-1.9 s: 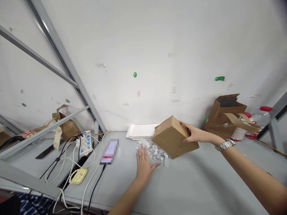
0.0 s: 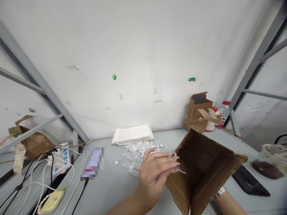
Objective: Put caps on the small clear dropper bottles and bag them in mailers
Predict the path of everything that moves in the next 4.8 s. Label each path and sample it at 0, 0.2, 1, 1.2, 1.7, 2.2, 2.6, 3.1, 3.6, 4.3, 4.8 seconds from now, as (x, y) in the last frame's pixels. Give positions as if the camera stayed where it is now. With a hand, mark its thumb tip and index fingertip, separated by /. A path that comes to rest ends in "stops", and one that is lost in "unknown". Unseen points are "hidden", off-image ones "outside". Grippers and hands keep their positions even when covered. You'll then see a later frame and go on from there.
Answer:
open brown cardboard box: hidden (202, 167) (192, 166) (187, 150) (170, 124) stops
small clear dropper bottle: hidden hidden hidden hidden hidden (103, 161) (109, 159) (153, 173) (118, 164) hidden hidden
left hand: (170, 168)/(178, 166) (176, 170)/(182, 159) (178, 168)/(174, 150) (157, 175)/(152, 157) (136, 180)/(133, 166) (109, 160)/(105, 163) (112, 160)/(111, 166) (153, 171)/(156, 180) (122, 163)/(122, 160) (138, 174)/(124, 156) (138, 171)/(123, 156)

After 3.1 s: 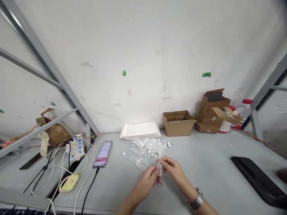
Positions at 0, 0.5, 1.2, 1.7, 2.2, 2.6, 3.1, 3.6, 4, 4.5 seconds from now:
small clear dropper bottle: (159, 169) (126, 157) hidden hidden hidden hidden hidden hidden hidden hidden
left hand: (159, 167)/(163, 175) (129, 156)/(129, 154) (144, 168)/(131, 150) (144, 165)/(130, 150) (141, 163)/(128, 149) (141, 159)/(131, 144) (143, 161)/(135, 147) (143, 158)/(140, 153) (141, 159)/(139, 154) (138, 158)/(140, 156)
right hand: (160, 160)/(157, 164) (171, 151)/(170, 151) (169, 145)/(169, 140) (154, 134)/(150, 130) (152, 132)/(152, 130) (155, 137)/(153, 134) (157, 151)/(155, 148) (161, 140)/(159, 142) (160, 141)/(161, 144) (164, 138)/(162, 140)

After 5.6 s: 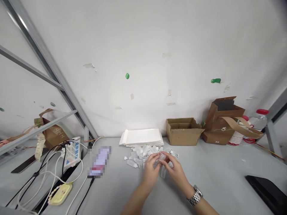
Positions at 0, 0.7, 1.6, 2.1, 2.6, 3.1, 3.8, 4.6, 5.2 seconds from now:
small clear dropper bottle: (161, 157) (163, 156) (158, 162) (152, 153) (155, 157) (158, 160) (157, 160) (157, 162) (159, 159)
left hand: (160, 161)/(162, 155) (151, 152)/(153, 151) (156, 155)/(159, 155) (149, 151)/(150, 148) (151, 151)/(153, 151) (156, 154)/(159, 154) (155, 154)/(160, 156) (154, 152)/(158, 152) (158, 156)/(160, 152)
right hand: (162, 160)/(160, 153) (164, 156)/(166, 155) (160, 162)/(157, 167) (157, 156)/(153, 154) (155, 160)/(154, 160) (158, 162)/(158, 167) (158, 163)/(158, 171) (160, 161)/(156, 169) (158, 163)/(156, 165)

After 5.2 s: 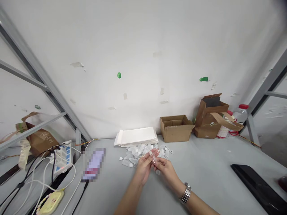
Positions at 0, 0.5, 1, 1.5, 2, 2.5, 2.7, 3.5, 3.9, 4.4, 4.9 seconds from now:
small clear dropper bottle: (153, 157) (153, 158) (153, 159) (152, 157) (152, 159) (153, 160) (152, 158) (154, 158) (154, 158) (147, 153) (146, 150)
left hand: (153, 154)/(155, 150) (151, 153)/(154, 151) (150, 153)/(154, 150) (149, 151)/(155, 150) (153, 156)/(155, 150) (152, 154)/(155, 149) (153, 157)/(155, 150) (154, 156)/(156, 149) (151, 153)/(155, 149) (145, 150)/(146, 145) (148, 151)/(146, 145)
right hand: (153, 161)/(151, 163) (154, 159)/(153, 167) (153, 160)/(153, 167) (154, 160)/(154, 167) (155, 160)/(154, 168) (153, 161)/(152, 164) (154, 161)/(153, 167) (156, 161)/(156, 166) (156, 160)/(155, 166) (165, 147)/(161, 149) (166, 149)/(166, 148)

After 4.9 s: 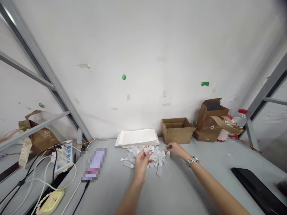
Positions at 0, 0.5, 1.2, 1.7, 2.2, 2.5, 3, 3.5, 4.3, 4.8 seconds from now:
small clear dropper bottle: (148, 151) (148, 152) (150, 153) (153, 158) (155, 159) (156, 159) stops
small white bottle cap: hidden (168, 147) (173, 143) (157, 158) (160, 156) stops
left hand: (150, 152)/(148, 146) (151, 152)/(150, 149) (152, 153)/(152, 151) (156, 159)/(155, 152) (154, 160)/(157, 154) (154, 161)/(158, 155) (154, 161)/(158, 155) (155, 162)/(159, 156) (158, 158)/(157, 153) (157, 156)/(158, 153)
right hand: (166, 151)/(167, 150) (166, 151)/(167, 150) (173, 142)/(172, 143) (159, 157)/(158, 156) (160, 157)/(158, 156) (160, 157)/(160, 159) (160, 158)/(160, 160) (160, 157)/(161, 162) (163, 155)/(164, 159) (161, 155)/(162, 159)

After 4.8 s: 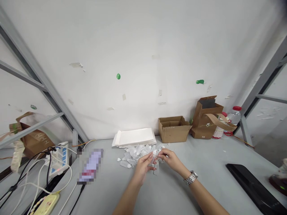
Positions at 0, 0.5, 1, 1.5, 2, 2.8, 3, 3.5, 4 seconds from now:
left hand: (153, 155)/(154, 152) (156, 157)/(157, 153) (159, 161)/(154, 151) (156, 162)/(152, 150) (157, 160)/(156, 152) (157, 166)/(163, 163) (156, 165)/(157, 158) (150, 153)/(152, 156) (153, 155)/(153, 162)

